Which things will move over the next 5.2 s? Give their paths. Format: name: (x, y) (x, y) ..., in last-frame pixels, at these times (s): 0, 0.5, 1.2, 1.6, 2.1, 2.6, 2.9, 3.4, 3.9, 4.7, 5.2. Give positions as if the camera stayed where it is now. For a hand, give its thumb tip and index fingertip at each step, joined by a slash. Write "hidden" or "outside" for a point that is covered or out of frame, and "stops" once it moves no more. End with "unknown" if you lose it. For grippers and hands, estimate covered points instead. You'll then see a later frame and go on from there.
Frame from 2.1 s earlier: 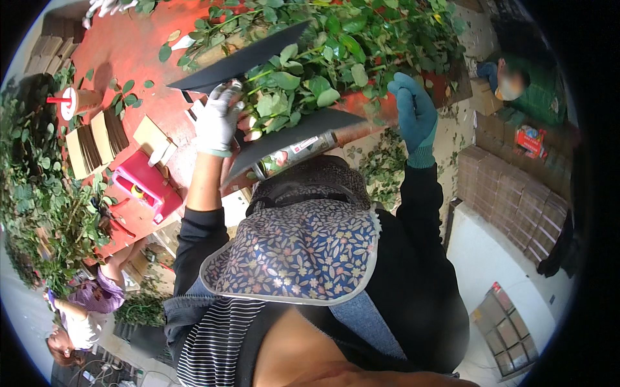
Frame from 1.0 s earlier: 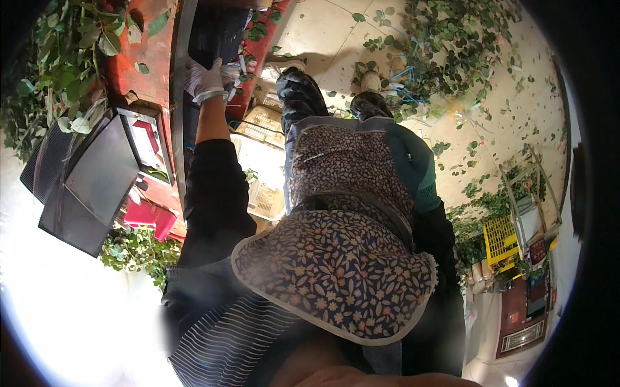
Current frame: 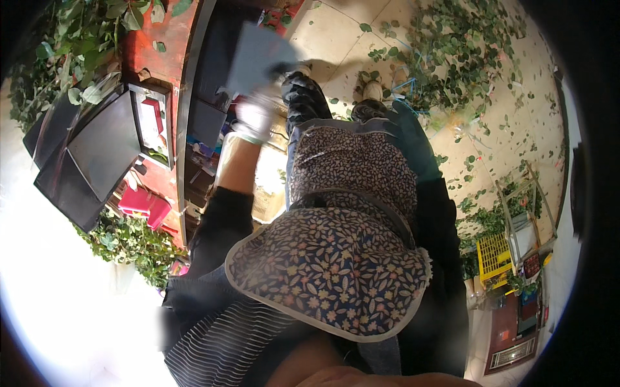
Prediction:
black corrugated paper sheet: (260, 60) (414, 66) hidden (59, 140) (160, 24) outside (187, 29) (186, 40) (175, 45) (120, 129) (117, 162)
left hand: (279, 99)/(283, 94) (355, 130)/(329, 44) (79, 211)/(72, 185) (194, 76)/(199, 72) (219, 121)/(221, 110) (218, 112)/(214, 89) (234, 119)/(217, 98) (241, 125)/(224, 103) (237, 105)/(211, 80) (220, 109)/(201, 97) (219, 103)/(242, 92)
right hand: (397, 126)/(395, 111) (457, 88)/(448, 74) unknown

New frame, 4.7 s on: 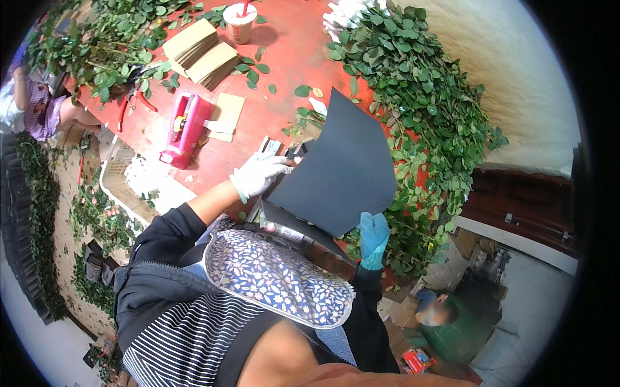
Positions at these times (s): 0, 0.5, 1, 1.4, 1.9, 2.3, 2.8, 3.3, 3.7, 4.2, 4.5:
black corrugated paper sheet: (339, 169) (338, 171) (352, 156) (339, 164) (337, 162) (336, 163) (342, 158) (341, 164) stops
small brown cardboard piece: (226, 117) (226, 117) (226, 117) (226, 117) (231, 110) (224, 108) (297, 190) (297, 185) (291, 190) (289, 193) (296, 193)
left hand: (282, 182)/(289, 170) (293, 186)/(285, 191) (277, 205)/(270, 182) (277, 205)/(257, 193) (235, 121)/(221, 91) (218, 104)/(216, 96) (288, 182)/(281, 184) (293, 176)/(288, 177) (291, 183)/(281, 175) (285, 187)/(281, 176) (284, 191)/(293, 170)
right hand: (363, 214)/(364, 225) (358, 225)/(363, 209) (308, 195)/(314, 166) (298, 205)/(300, 173) (298, 204)/(301, 174) (296, 205)/(300, 174) (301, 196)/(303, 177) (305, 204)/(316, 190) (296, 208)/(299, 175) (295, 209)/(297, 178) (292, 217)/(296, 195)

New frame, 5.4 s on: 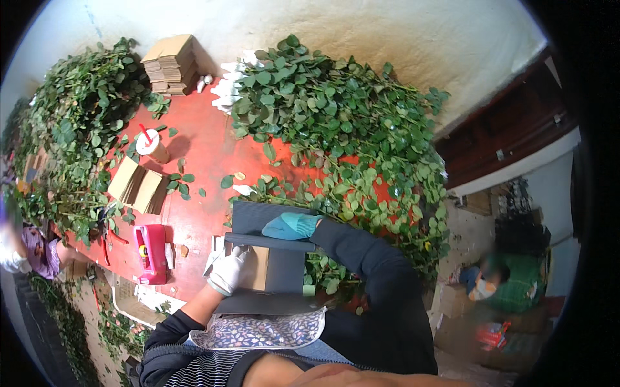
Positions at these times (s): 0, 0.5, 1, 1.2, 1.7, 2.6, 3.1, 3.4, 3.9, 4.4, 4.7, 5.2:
bunch of leafy roses: hidden (291, 102) (285, 123) (283, 139) (290, 157) (278, 153) (277, 147) (301, 113) (301, 124) (354, 99) (281, 170) (327, 127)
right hand: (268, 231)/(266, 230) (288, 114)/(291, 89) (292, 128)/(289, 111) (285, 142)/(288, 142) (297, 180)/(291, 162) (253, 215)/(244, 212) (267, 152)/(268, 139) (293, 127)/(292, 109) (291, 140)/(288, 129) (334, 125)/(334, 102) (286, 175)/(272, 158) (311, 143)/(306, 128)

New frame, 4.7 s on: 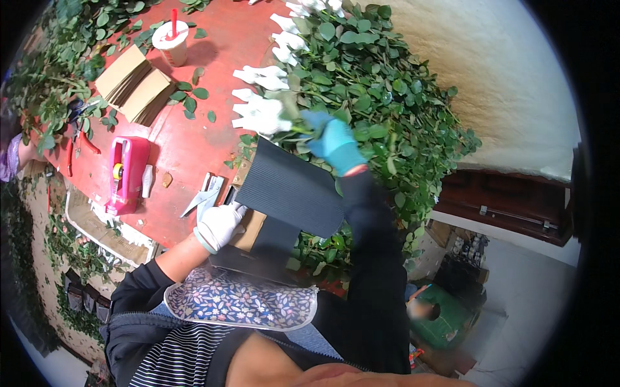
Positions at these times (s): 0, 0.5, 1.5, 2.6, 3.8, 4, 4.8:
bunch of leafy roses: (308, 128) (388, 117) (322, 141) (412, 156) (327, 249) (331, 246) (312, 247)
left hand: (242, 227)/(244, 208) (242, 229)/(244, 205) (238, 232)/(245, 202) (238, 222)/(245, 194) (245, 234)/(261, 219) (247, 231)/(270, 229) (243, 219)/(253, 211)
right hand: (312, 135)/(305, 111) (365, 124)/(368, 106) (335, 146)/(329, 133) (421, 160)/(422, 149) (336, 267)/(334, 243) (338, 268)/(338, 243) (323, 266)/(320, 245)

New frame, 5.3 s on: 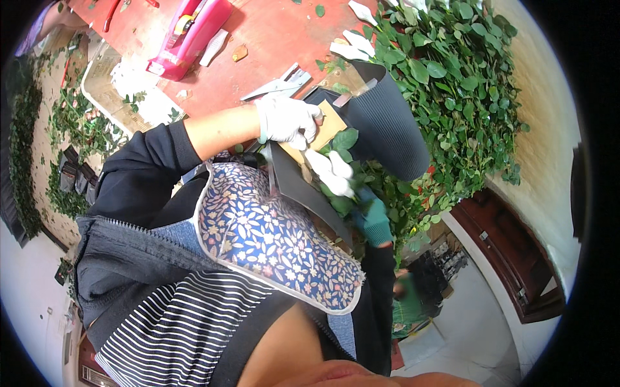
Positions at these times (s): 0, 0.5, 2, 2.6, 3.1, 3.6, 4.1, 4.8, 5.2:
bunch of leafy roses: (347, 186) (340, 164) (331, 163) (356, 175) (356, 175) (356, 175) (356, 175) (340, 165) (332, 161)
single long-stemmed rose: hidden hidden hidden (452, 92) (418, 87) (356, 158) (352, 150) (357, 155) (357, 155)
white mesh bud sleeve: hidden hidden hidden hidden hidden hidden hidden (307, 112) (306, 99)
left hand: (303, 146)/(307, 140) (294, 138)/(291, 138) (307, 136)/(325, 128) (294, 141)/(322, 133) (294, 132)/(315, 124) (322, 128)/(338, 122) (298, 129)/(333, 122) (293, 96)/(298, 93) (309, 101)/(310, 97)
right hand: (349, 209)/(354, 187) (352, 179)/(354, 165) (350, 150)/(348, 137) (442, 110)/(452, 98) (442, 135)/(446, 126) (379, 187)/(385, 179) (336, 137)/(341, 128) (331, 135)/(335, 125) (327, 135)/(331, 122)

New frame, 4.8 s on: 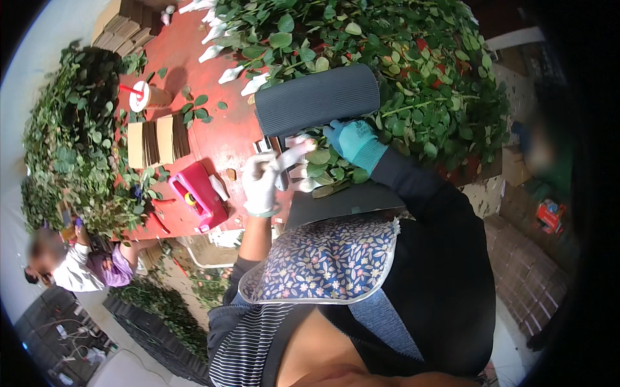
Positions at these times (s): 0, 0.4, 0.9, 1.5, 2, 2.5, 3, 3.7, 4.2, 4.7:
bunch of leafy roses: (335, 164) (333, 167) (334, 167) (337, 167) (339, 167) (342, 167) (334, 169) (333, 163) (344, 145) (350, 146)
white mesh bud sleeve: (293, 157) (289, 148) (261, 155) (256, 163) (264, 182) hidden hidden hidden hidden hidden
white mesh bud sleeve: (304, 185) (304, 185) (304, 185) (304, 185) (304, 185) (304, 185) (304, 185) (305, 184) (304, 186) (257, 242)
left hand: (273, 162)/(273, 158) (292, 146)/(291, 143) (238, 156)/(241, 156) (247, 166)/(248, 161) (273, 176)/(268, 180) (257, 224)/(254, 216) (310, 162)/(310, 154) (288, 186)/(278, 184) (297, 190)/(294, 188) (255, 248)/(252, 250)
right hand: (336, 139)/(331, 130) (334, 143)/(326, 132) (331, 143)/(323, 132) (334, 151)/(332, 142) (345, 158)/(340, 152) (340, 156)/(342, 150) (331, 154)/(332, 147) (348, 159)/(328, 147) (337, 173)/(343, 170) (345, 172)/(352, 169)

